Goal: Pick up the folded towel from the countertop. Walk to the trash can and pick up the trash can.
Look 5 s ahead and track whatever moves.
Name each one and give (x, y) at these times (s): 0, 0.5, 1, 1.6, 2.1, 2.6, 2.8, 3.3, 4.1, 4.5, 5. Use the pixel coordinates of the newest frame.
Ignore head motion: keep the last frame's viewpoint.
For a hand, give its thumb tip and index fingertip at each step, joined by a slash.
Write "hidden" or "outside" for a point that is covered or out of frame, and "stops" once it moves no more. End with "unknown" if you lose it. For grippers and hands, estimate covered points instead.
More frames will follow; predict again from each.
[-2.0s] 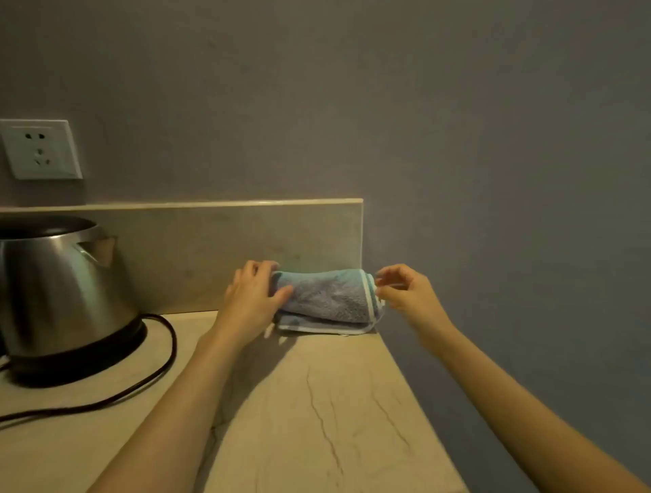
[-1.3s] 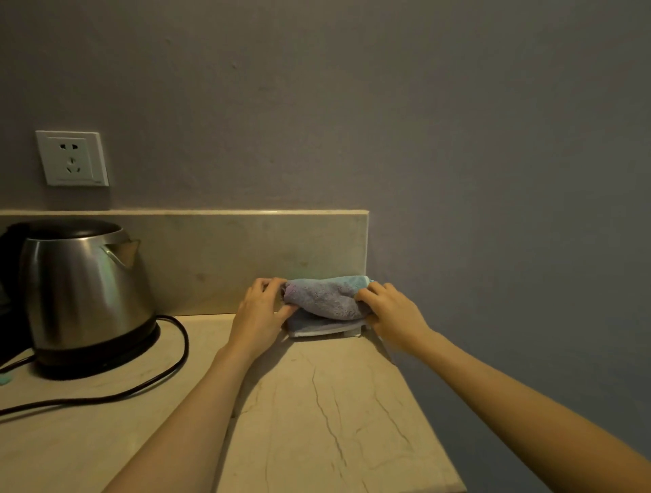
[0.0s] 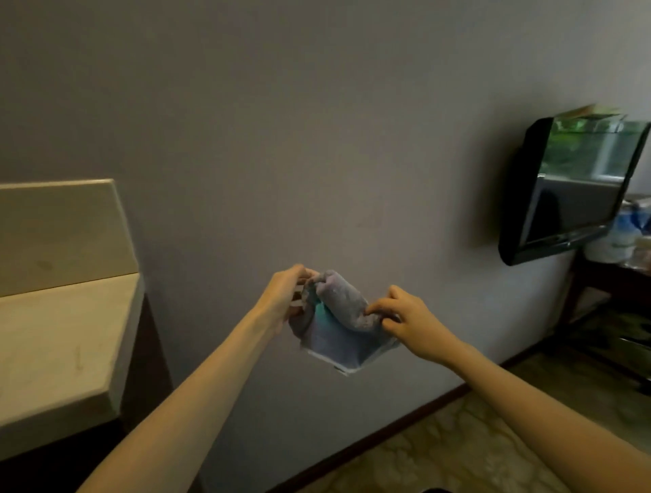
folded purple and teal towel: (341, 322) (439, 337) (445, 326) (519, 393) outside outside outside outside outside outside outside
left hand: (310, 278)/(319, 284) (413, 321)/(422, 310) (403, 312)/(407, 305) (441, 394)/(447, 391) outside outside outside outside outside outside (411, 484)/outside
right hand: (382, 316)/(365, 314) (476, 361)/(471, 330) (464, 328)/(446, 329) (522, 395)/(516, 388) outside outside outside outside outside outside outside

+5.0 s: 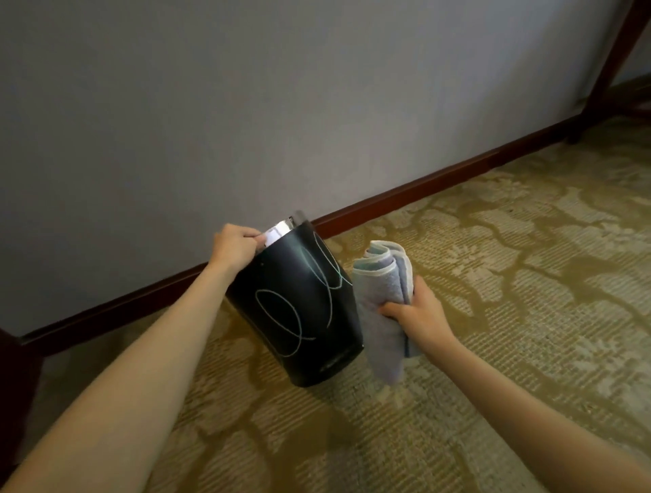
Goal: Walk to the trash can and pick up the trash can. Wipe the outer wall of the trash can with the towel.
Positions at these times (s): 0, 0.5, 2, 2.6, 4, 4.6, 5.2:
folded purple and teal towel: (384, 305) (343, 278) (334, 296) (383, 328) (378, 324) (339, 280) (357, 300)
left hand: (261, 239)/(263, 253) (242, 236)/(247, 242) (221, 262)/(230, 251) (236, 247)/(245, 237) (244, 246)/(258, 250) (254, 249)/(264, 257) (217, 256)/(230, 249)
right hand: (381, 307)/(394, 287) (338, 280)/(350, 266) (323, 279)/(333, 260) (382, 312)/(369, 286) (377, 321)/(366, 283) (345, 287)/(332, 249) (348, 299)/(352, 268)

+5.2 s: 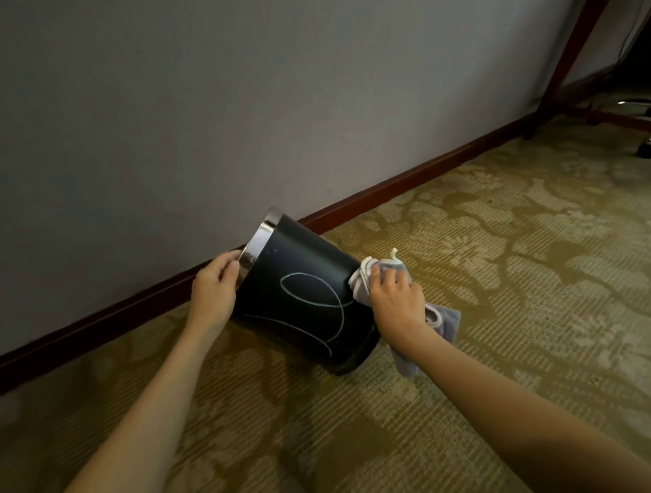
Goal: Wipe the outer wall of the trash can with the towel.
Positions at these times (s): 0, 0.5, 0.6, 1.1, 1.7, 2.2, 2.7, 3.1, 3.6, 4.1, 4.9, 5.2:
folded purple and teal towel: (392, 300) (402, 306) (403, 308) (413, 313) (373, 278) (380, 289) (406, 304) (405, 292) (386, 278) (422, 318) (398, 302) (354, 259)
black trash can with chrome rim: (303, 293) (309, 290) (310, 290) (321, 288) (315, 288) (315, 285) (335, 284) (338, 283) (323, 280) (327, 282) (314, 280) (314, 281)
left hand: (235, 262)/(247, 252) (224, 291)/(233, 279) (229, 290)/(237, 277) (245, 286)/(252, 277) (259, 280)/(263, 266) (279, 308)/(264, 258) (311, 303)/(307, 245) (304, 303)/(303, 252) (288, 273)/(297, 276) (273, 278)/(277, 266) (262, 284)/(263, 270) (272, 279)/(276, 267)
right hand: (382, 299)/(382, 266) (393, 298)/(392, 263) (395, 301)/(393, 265) (404, 304)/(402, 269) (380, 287)/(361, 246) (378, 290)/(361, 248) (405, 287)/(395, 253) (407, 293)/(394, 254) (393, 283)/(373, 242) (420, 301)/(404, 271) (397, 280)/(391, 255) (362, 265)/(343, 233)

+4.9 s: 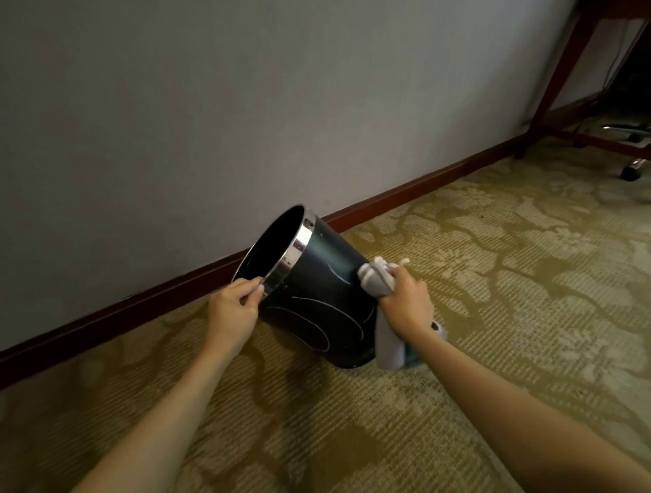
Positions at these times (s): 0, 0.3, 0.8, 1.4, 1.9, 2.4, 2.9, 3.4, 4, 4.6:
folded purple and teal towel: (391, 310) (349, 267) (406, 319) (377, 290) (337, 267) (417, 332) (380, 292) (416, 317) (379, 257) (356, 258)
black trash can with chrome rim: (309, 287) (310, 287) (313, 287) (308, 284) (307, 283) (312, 282) (312, 277) (316, 277) (323, 279) (312, 279)
left hand: (259, 289)/(261, 275) (269, 284)/(273, 273) (256, 292)/(256, 279) (256, 287)/(255, 274) (265, 290)/(263, 278) (270, 288)/(269, 275) (302, 276)/(304, 263) (285, 276)/(285, 263) (296, 282)/(300, 269) (273, 284)/(274, 270)
right hand: (390, 289)/(385, 265) (356, 273)/(339, 241) (406, 303)/(387, 278) (387, 303)/(364, 278) (349, 286)/(320, 260) (410, 328)/(389, 306) (387, 301)/(371, 269) (413, 296)/(412, 288) (412, 254)/(422, 236) (381, 275)/(379, 250)

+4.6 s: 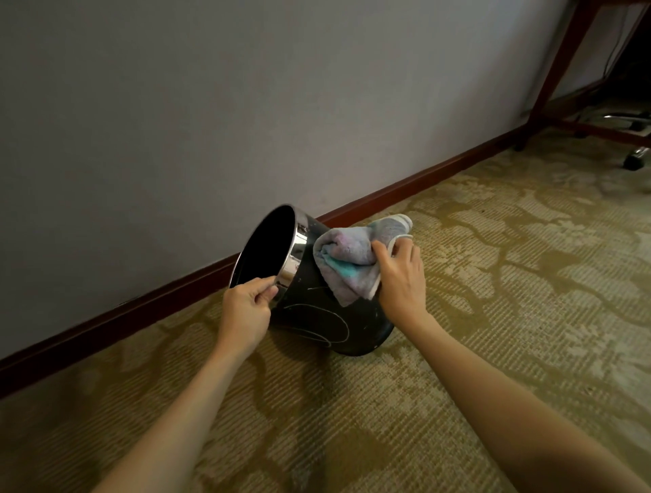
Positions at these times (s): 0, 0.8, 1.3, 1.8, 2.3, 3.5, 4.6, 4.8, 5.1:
folded purple and teal towel: (356, 258) (346, 253) (423, 322) (406, 280) (381, 235) (377, 273) (393, 290) (382, 290) (339, 293)
black trash can with chrome rim: (311, 282) (318, 291) (332, 304) (340, 307) (348, 306) (318, 292) (302, 295) (300, 293) (306, 290)
left hand: (270, 288)/(272, 273) (258, 292)/(275, 297) (266, 288)/(288, 287) (284, 297)/(305, 302) (293, 288)/(320, 287) (295, 272)/(304, 264) (257, 288)/(268, 296) (266, 285)/(274, 296) (272, 281)/(280, 290)
right hand: (382, 276)/(379, 249) (359, 254)/(349, 226) (420, 297)/(426, 303) (405, 274)/(401, 266) (389, 245)/(386, 218) (376, 296)/(368, 254) (390, 320)/(369, 286) (373, 317)/(360, 277) (346, 329)/(321, 298)

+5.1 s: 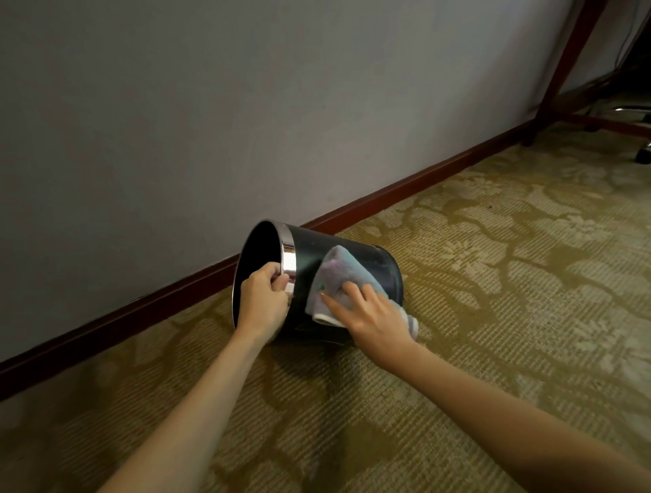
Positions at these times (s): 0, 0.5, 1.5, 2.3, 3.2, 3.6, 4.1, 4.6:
folded purple and teal towel: (346, 287) (357, 277) (359, 290) (395, 306) (382, 284) (411, 304) (396, 299) (422, 323)
black trash can with chrome rim: (313, 284) (317, 281) (316, 282) (315, 282) (308, 287) (308, 293) (307, 317) (329, 301)
left hand: (280, 275)/(288, 284) (299, 266)/(305, 276) (299, 265)/(306, 271) (300, 264)/(305, 269) (285, 273)/(291, 279) (279, 279)/(287, 287) (276, 263)/(276, 273) (286, 329)/(296, 307)
right hand: (353, 323)/(329, 292) (352, 321)/(341, 275) (360, 329)/(346, 290) (391, 345)/(377, 300) (381, 307)/(366, 279) (409, 309)/(395, 290) (393, 309)/(382, 294) (415, 306)/(419, 308)

